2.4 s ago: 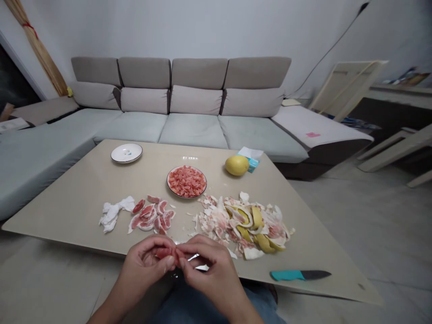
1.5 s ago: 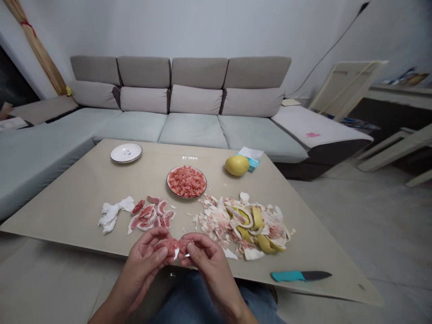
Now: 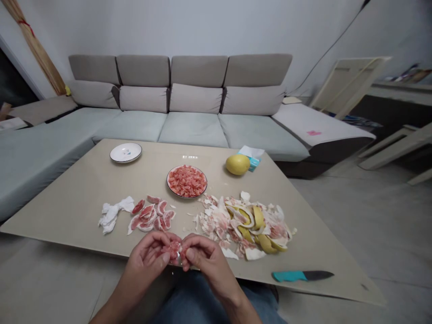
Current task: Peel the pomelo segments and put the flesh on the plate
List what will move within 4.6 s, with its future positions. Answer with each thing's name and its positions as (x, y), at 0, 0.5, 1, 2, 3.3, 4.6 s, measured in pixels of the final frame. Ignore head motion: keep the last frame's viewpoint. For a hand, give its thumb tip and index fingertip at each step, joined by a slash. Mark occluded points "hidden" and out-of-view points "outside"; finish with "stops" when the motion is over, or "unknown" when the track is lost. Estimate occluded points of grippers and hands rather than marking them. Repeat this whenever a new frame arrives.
pink pomelo flesh segment: (174, 249) (166, 256) (162, 247) (165, 231) (170, 258) (167, 244)
left hand: (172, 250)/(170, 247) (179, 252)/(179, 257) (179, 246)/(173, 253) (167, 232)/(167, 227) (173, 264)/(171, 252) (165, 246)/(164, 240)
right hand: (186, 250)/(182, 251) (183, 253)/(178, 254) (195, 239)/(190, 240) (195, 198)/(191, 198) (182, 258)/(179, 253) (200, 259)/(197, 274)

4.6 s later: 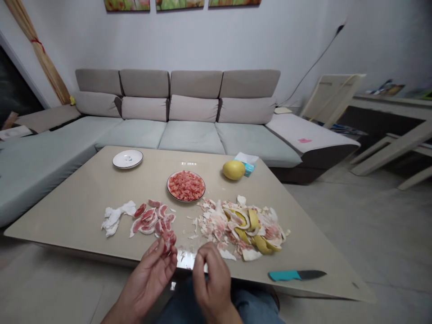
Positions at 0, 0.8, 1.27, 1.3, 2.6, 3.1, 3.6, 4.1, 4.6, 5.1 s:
pink pomelo flesh segment: (169, 241) (176, 257) (176, 255) (176, 255) (171, 245) (171, 246) (173, 246) (172, 245) (168, 243) (166, 238)
left hand: (168, 243)/(166, 237) (178, 262)/(174, 249) (180, 261)/(178, 246) (180, 261)/(178, 246) (174, 245)/(171, 236) (172, 250)/(170, 239) (174, 250)/(173, 239) (175, 246)/(174, 236) (172, 242)/(173, 234) (168, 236)/(167, 232)
right hand: (199, 253)/(196, 266) (180, 269)/(175, 253) (183, 263)/(174, 255) (183, 262)/(174, 254) (179, 247)/(177, 244) (182, 256)/(176, 244) (180, 255)/(177, 244) (183, 254)/(178, 250) (189, 250)/(179, 247) (194, 186)/(188, 182)

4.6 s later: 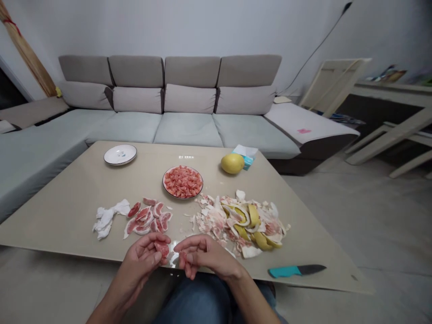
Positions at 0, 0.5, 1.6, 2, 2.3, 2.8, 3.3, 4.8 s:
pink pomelo flesh segment: (162, 250) (160, 243) (163, 261) (168, 269) (161, 251) (163, 264) (171, 272) (176, 268)
left hand: (166, 250)/(167, 238) (162, 241)/(161, 235) (163, 255)/(161, 251) (164, 260)/(163, 251) (156, 250)/(156, 247) (169, 268)/(165, 254) (175, 277)/(174, 267) (182, 272)/(179, 264)
right hand: (185, 257)/(174, 253) (190, 183)/(184, 178) (166, 262)/(169, 267) (168, 281)/(171, 284) (189, 276)/(185, 280) (213, 234)/(212, 237) (176, 278)/(175, 270) (181, 270)/(178, 257)

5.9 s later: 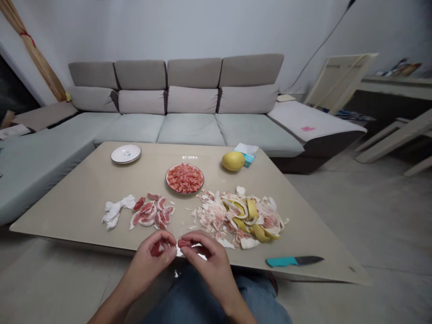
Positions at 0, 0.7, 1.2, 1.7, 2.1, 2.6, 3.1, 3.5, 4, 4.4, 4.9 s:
pink pomelo flesh segment: (157, 249) (160, 248) (164, 243) (163, 241) (165, 240) (168, 234) (161, 223) (157, 217) (162, 228) (164, 233) (166, 231)
left hand: (179, 248)/(175, 246) (182, 256)/(178, 249) (177, 243)/(178, 241) (176, 234)/(177, 234) (174, 233)/(175, 235) (168, 228)/(171, 232) (160, 218)/(162, 222) (156, 214)/(158, 216) (164, 231)/(163, 227) (166, 233)/(167, 232) (166, 231)/(168, 229)
right hand: (183, 248)/(181, 241) (180, 254)/(175, 250) (182, 244)/(180, 239) (181, 240)/(178, 237) (181, 240)/(179, 237) (186, 231)/(182, 224) (184, 190)/(182, 189) (180, 186)/(177, 184) (166, 231)/(160, 226) (166, 231)/(168, 232) (170, 226)/(169, 228)

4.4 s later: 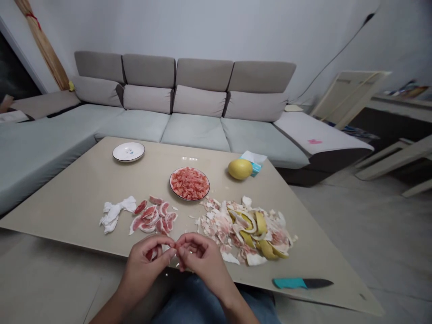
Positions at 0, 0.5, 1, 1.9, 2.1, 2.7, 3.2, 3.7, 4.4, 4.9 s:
pink pomelo flesh segment: (171, 249) (173, 247) (171, 243) (161, 241) (160, 238) (166, 222) (171, 232) (180, 243) (181, 253) (186, 246)
left hand: (173, 248)/(174, 247) (173, 246)/(175, 243) (170, 243)/(169, 239) (173, 239)/(170, 239) (172, 236)/(170, 238) (169, 220)/(166, 223) (173, 231)/(172, 230) (179, 241)/(176, 242) (183, 255)/(180, 251) (186, 245)/(189, 242)
right hand: (175, 248)/(175, 248) (179, 243)/(176, 242) (175, 247)/(175, 241) (184, 232)/(180, 228) (184, 231)/(179, 228) (185, 200)/(181, 197) (179, 234)/(175, 237) (185, 241)/(183, 246) (191, 252)/(187, 256) (195, 244)/(193, 251)

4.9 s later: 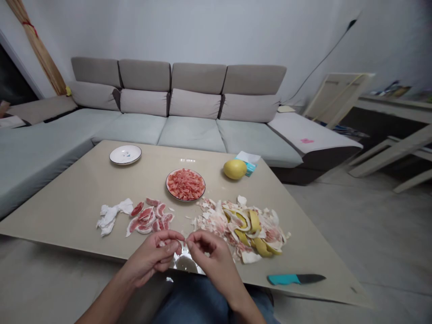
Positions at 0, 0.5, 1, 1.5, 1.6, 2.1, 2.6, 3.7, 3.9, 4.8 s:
pink pomelo flesh segment: (180, 244) (183, 254) (174, 207) (176, 177) (176, 177) (177, 186) (190, 230) (172, 284) (173, 283) (174, 279)
left hand: (179, 243)/(183, 241) (189, 251)/(189, 257) (180, 207)/(179, 210) (181, 178)/(180, 175) (181, 177)/(180, 174) (183, 178)/(185, 181) (189, 229)/(192, 219) (178, 293)/(180, 281) (178, 294)/(179, 281) (174, 290)/(180, 271)
right hand: (188, 241)/(187, 249) (194, 251)/(189, 256) (215, 223)/(208, 219) (213, 217)/(210, 223) (214, 217)/(209, 221) (219, 222)/(213, 209) (196, 240)/(193, 230) (188, 291)/(177, 294) (187, 289)/(178, 296) (188, 277)/(182, 284)

